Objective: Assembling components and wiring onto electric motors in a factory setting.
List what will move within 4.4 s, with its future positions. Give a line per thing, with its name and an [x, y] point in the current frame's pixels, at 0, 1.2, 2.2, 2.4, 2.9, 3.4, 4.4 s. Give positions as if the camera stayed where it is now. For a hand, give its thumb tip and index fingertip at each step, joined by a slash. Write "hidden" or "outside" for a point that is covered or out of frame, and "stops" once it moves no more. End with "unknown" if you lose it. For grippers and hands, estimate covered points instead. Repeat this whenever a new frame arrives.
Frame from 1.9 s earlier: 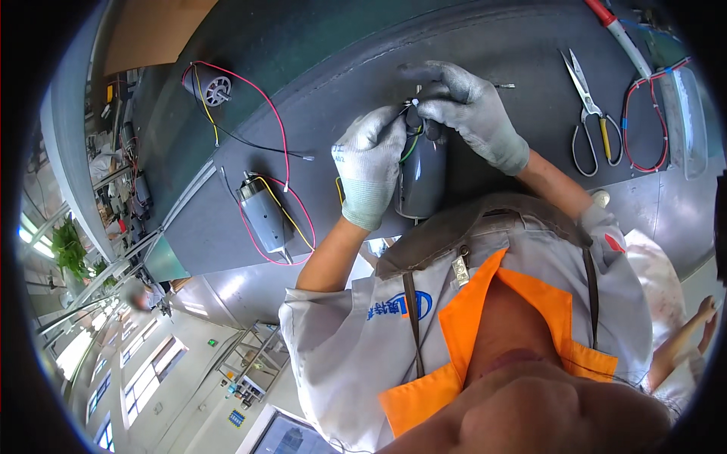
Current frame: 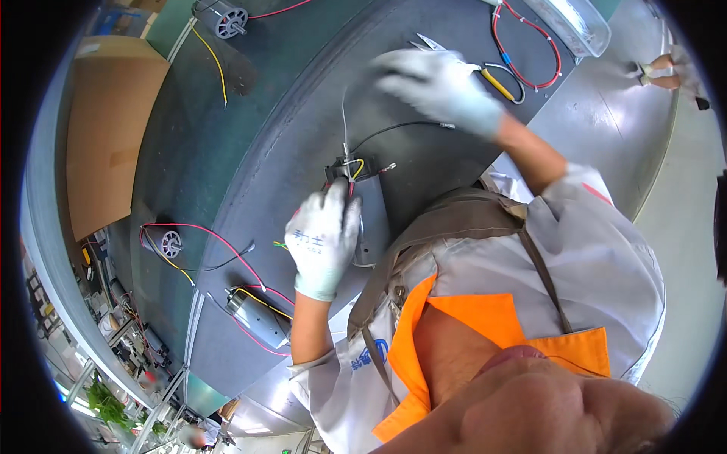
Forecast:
gray motor with wires: [363, 216] [366, 212] [189, 135] [173, 156] [170, 187] [169, 191] [163, 186]
scissors with yellow grip: [471, 67] [404, 159] [439, 67] stops
blue test cable with clips: hidden hidden hidden outside [428, 48] [434, 89] [400, 83]
white zip tie: [345, 127] [320, 147] hidden hidden hidden hidden hidden
left hand: [344, 215]/[330, 200] [287, 150]/[306, 134] [213, 189]/[213, 179] [261, 253]/[249, 233] [335, 237]/[344, 219] [292, 183]/[305, 167] [275, 182]/[285, 166]
right hand: [366, 105]/[357, 89] [427, 180]/[417, 138] [313, 127]/[302, 106] outside [384, 139]/[380, 140] [347, 179]/[307, 158] outside

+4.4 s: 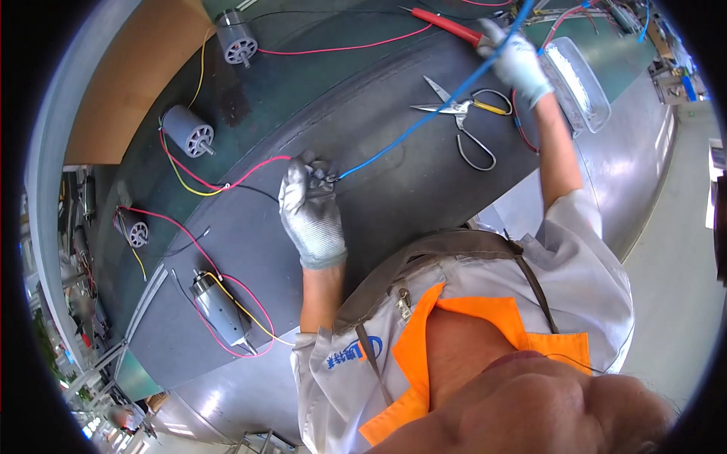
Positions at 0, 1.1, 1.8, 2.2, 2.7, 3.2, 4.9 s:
gray motor with wires: [187, 131] [156, 165] [159, 176] stops
gray motor with wires: [235, 36] [235, 36] [231, 55] [229, 66] [303, 56] [337, 189] [354, 228]
red and white test probe: [474, 37] [336, 73] [490, 50] stops
blue test cable with clips: [437, 111] [483, 107] outside stops
left hand: [294, 166]/[307, 156] [308, 186]/[324, 172] [260, 283]/[231, 290] [308, 173]/[277, 155] [282, 151]/[279, 139] [311, 205]/[321, 206] [335, 187]/[327, 183]
right hand: [475, 54]/[477, 27] [360, 68]/[345, 50] [356, 104]/[357, 88] [223, 74]/[218, 44] [325, 59]/[321, 60] [392, 209]/[373, 187] [571, 58]/[568, 54]

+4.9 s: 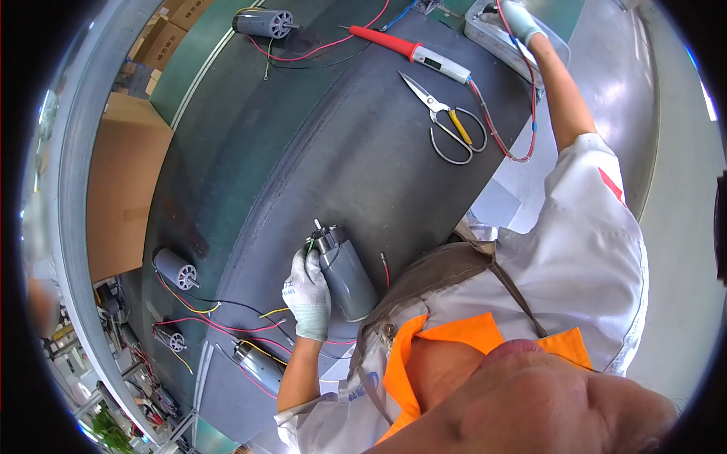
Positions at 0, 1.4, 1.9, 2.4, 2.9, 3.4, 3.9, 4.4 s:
gray motor with wires: [344, 272] [325, 293] [337, 281] [342, 277] [325, 291] [332, 282] stops
white zip tie: hidden [319, 281] [312, 233] [318, 229] [284, 258] [300, 241] [305, 226] hidden
left hand: [310, 248]/[306, 242] [299, 271]/[316, 291] [314, 252]/[317, 246] [318, 245]/[317, 238] [287, 270]/[284, 266] [302, 260]/[287, 253] [304, 275]/[291, 270] [311, 266]/[304, 262]
right hand: [509, 17]/[506, 13] [344, 272]/[329, 262] [319, 228]/[309, 220] [314, 228]/[307, 222] [284, 259]/[277, 259] [303, 233]/[299, 226] [293, 206]/[300, 199] [274, 237]/[284, 246]

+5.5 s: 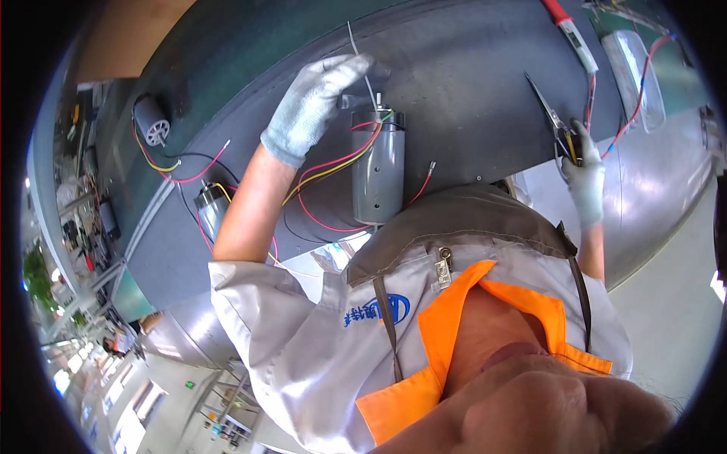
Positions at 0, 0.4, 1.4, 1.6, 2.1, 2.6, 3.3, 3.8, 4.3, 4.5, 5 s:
gray motor with wires: [378, 167] [378, 167] [263, 26] [257, 15] [249, 29] [246, 27] [238, 35] [236, 34] [217, 50] [217, 44] [205, 56]
scissors with yellow grip: [558, 125] [423, 118] [493, 68] stops
red and white test probe: [565, 25] [565, 25] [565, 25] [565, 25] [565, 25] [565, 25] [565, 25] [565, 25] [397, 16] [332, 44] [539, 12]
blue test cable with clips: hidden outside outside outside [572, 99] [574, 68] [570, 59] [580, 56] [572, 65] [579, 56] [576, 24]
left hand: [360, 67]/[373, 67] [337, 61]/[360, 57] [237, 80]/[246, 68] [280, 155]/[285, 132] [369, 137]/[387, 134] [384, 82]/[399, 83] [383, 85]/[402, 84] [390, 91]/[403, 87] [386, 113]/[396, 102] [383, 117]/[391, 104] [358, 101]/[386, 92]
right hand: [566, 156]/[571, 118] [443, 149]/[434, 105] [407, 13]/[402, 1] [598, 15]/[596, 7] [439, 128]/[422, 112] [448, 99]/[409, 64] [454, 94]/[412, 63] [483, 73]/[457, 34] [442, 26]/outside [365, 40]/[352, 26] [545, 47]/[541, 16]

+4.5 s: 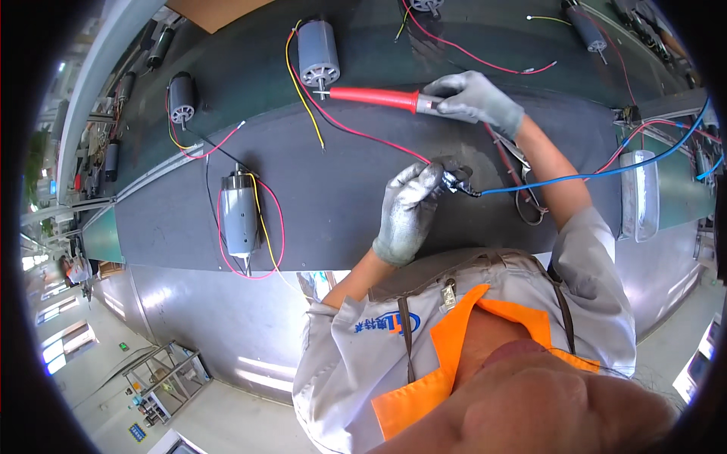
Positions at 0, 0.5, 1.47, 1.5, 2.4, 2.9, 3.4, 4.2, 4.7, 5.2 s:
gray motor with wires: [318, 53] [307, 57] [285, 24] [282, 24] [382, 162] [392, 156] [374, 166] [422, 206] [431, 206] [431, 207]
gray motor with wires: [426, 3] [426, 3] outside outside hidden hidden hidden hidden hidden hidden
red and white test probe: [411, 102] [577, 127] [609, 139] stops
blue test cable with clips: [596, 175] [601, 148] [678, 109] [678, 109] hidden hidden hidden hidden hidden hidden
white zip tie: hidden hidden hidden hidden hidden hidden hidden hidden [621, 190] [416, 189]
left hand: [434, 181]/[441, 172] [418, 160]/[441, 161] [310, 44]/[293, 20] [309, 41]/[293, 20] [352, 162]/[355, 161] [363, 109]/[371, 128] [353, 116]/[350, 142] [410, 168]/[405, 181] [418, 159]/[396, 181] [422, 163]/[407, 186]
right hand: [437, 111]/[429, 93] [571, 158]/[577, 131] [401, 7]/outside [402, 9]/outside [421, 180]/[417, 139] [351, 224]/[343, 213] [491, 172]/[494, 140] [633, 161]/[637, 163] [641, 174]/[637, 166] [455, 199]/[447, 189]

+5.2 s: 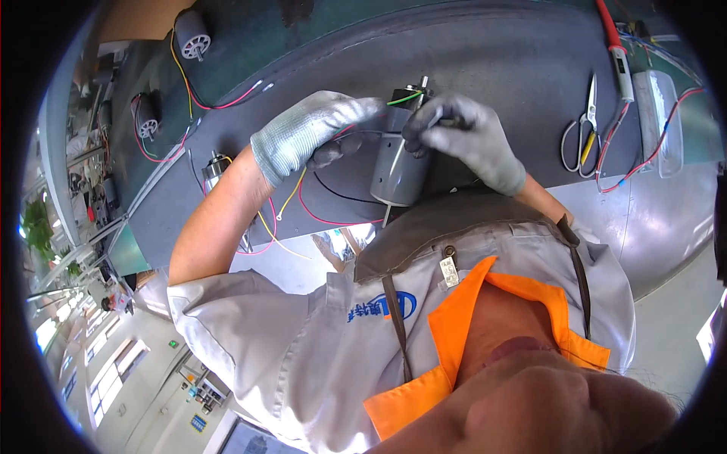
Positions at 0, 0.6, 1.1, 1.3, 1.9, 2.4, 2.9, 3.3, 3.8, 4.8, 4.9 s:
gray motor with wires: [402, 150] [403, 153] [412, 154] [416, 155] [416, 153] [417, 152] [423, 156] stops
scissors with yellow grip: [590, 118] [590, 118] [590, 118] [590, 118] [590, 118] [590, 118] [590, 118] [590, 118] [590, 118] [567, 154] [566, 144]
white zip tie: [381, 133] [393, 105] [424, 90] [429, 91] [429, 90] [432, 85] [426, 96] [451, 81] [449, 78] [444, 69] [440, 66]
left hand: [379, 102]/[372, 130] [391, 99]/[390, 99] [402, 111]/[403, 101] [413, 105]/[415, 94] [415, 104]/[416, 95] [411, 103]/[413, 95] [421, 105]/[421, 88] [416, 114]/[414, 96] [418, 128]/[418, 116] [442, 61]/[455, 69] [429, 50]/[448, 59]
right hand: [429, 136]/[418, 126] [421, 121]/[407, 109] [436, 94]/[424, 60] [438, 92]/[419, 64] [441, 89]/[423, 62] [445, 87]/[429, 58] [436, 98]/[430, 81] [470, 63]/[472, 61] [455, 85]/[446, 99] [568, 187]/[583, 154] [556, 172]/[571, 137]

